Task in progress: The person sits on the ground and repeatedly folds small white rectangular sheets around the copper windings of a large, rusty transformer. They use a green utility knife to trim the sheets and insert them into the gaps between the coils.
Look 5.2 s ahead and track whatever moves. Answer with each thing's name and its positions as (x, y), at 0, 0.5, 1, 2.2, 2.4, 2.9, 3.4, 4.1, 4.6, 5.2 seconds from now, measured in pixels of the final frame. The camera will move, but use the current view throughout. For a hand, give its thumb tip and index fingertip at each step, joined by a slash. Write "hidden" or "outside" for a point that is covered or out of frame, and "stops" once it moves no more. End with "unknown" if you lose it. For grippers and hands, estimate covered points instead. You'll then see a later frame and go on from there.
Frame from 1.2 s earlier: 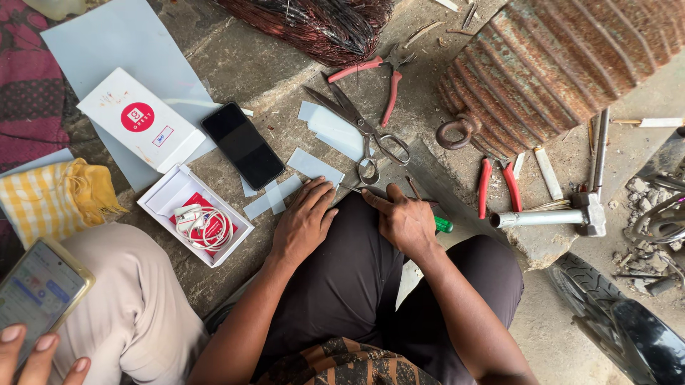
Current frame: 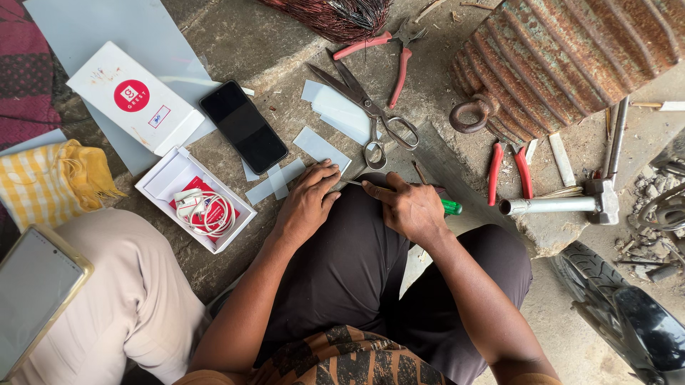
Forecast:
small white rectangular insulation sheet: (322, 150) (319, 151) (320, 149) (359, 179) (405, 170) (467, 190) (479, 205) (477, 204) (469, 202) (531, 122)
green-handled screwdriver with yellow shaft: (417, 198) (416, 198) (419, 198) (326, 152) stops
left hand: (338, 195)/(338, 176) (338, 194)/(337, 176) (337, 193)/(337, 174) (344, 190)/(338, 186) (385, 178)/(377, 175) (454, 191)/(455, 181) (457, 200)/(461, 185) (464, 204)/(458, 198) (458, 194)/(450, 192) (472, 204)/(469, 181)
right hand: (388, 201)/(363, 184) (386, 195)/(367, 177) (386, 198)/(364, 181) (352, 202)/(369, 157) (401, 183)/(422, 149) (474, 212)/(490, 172) (468, 220)/(494, 185) (464, 224)/(478, 191) (461, 217)/(475, 190) (526, 120)/(535, 109)

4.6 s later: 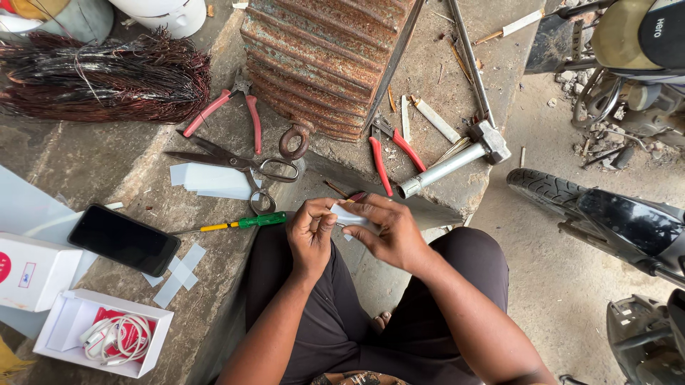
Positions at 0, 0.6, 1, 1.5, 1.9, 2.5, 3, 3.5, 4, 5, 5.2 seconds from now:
small white rectangular insulation sheet: (349, 215) (380, 107) (380, 105) (379, 102) hidden hidden hidden hidden hidden hidden hidden
left hand: (335, 214)/(333, 212) (359, 212)/(352, 190) (364, 211)/(358, 192) (362, 209)/(355, 193) (373, 125)/(385, 82) (367, 112)/(383, 61) (372, 116)/(383, 60) (372, 120)/(384, 60) (374, 129)/(388, 65) (386, 129)/(376, 94) (378, 130)/(382, 80)
right hand: (347, 234)/(344, 203) (373, 109)/(376, 95) (371, 107)/(370, 98) (369, 105)/(371, 95) (375, 106)/(375, 92) (377, 109)/(384, 107) (377, 102)/(378, 98) (377, 100)/(377, 96) (381, 103)/(380, 102) (386, 108)/(377, 92) (398, 102)/(390, 93)

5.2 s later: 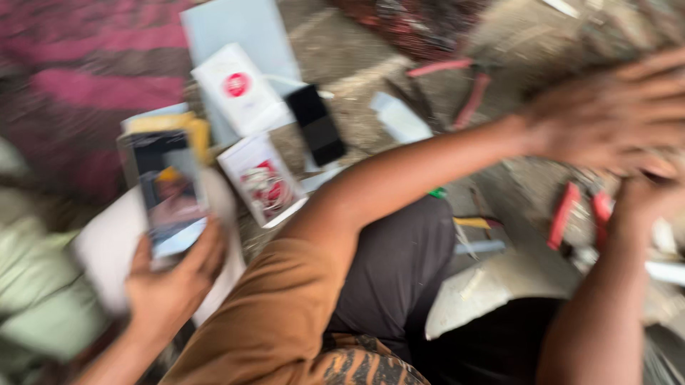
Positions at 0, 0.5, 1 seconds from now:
left hand: (661, 169)/outside (676, 172)/outside (635, 77)/(672, 2)
right hand: (631, 159)/(631, 146) (622, 156)/(629, 151) (603, 151)/(612, 149)

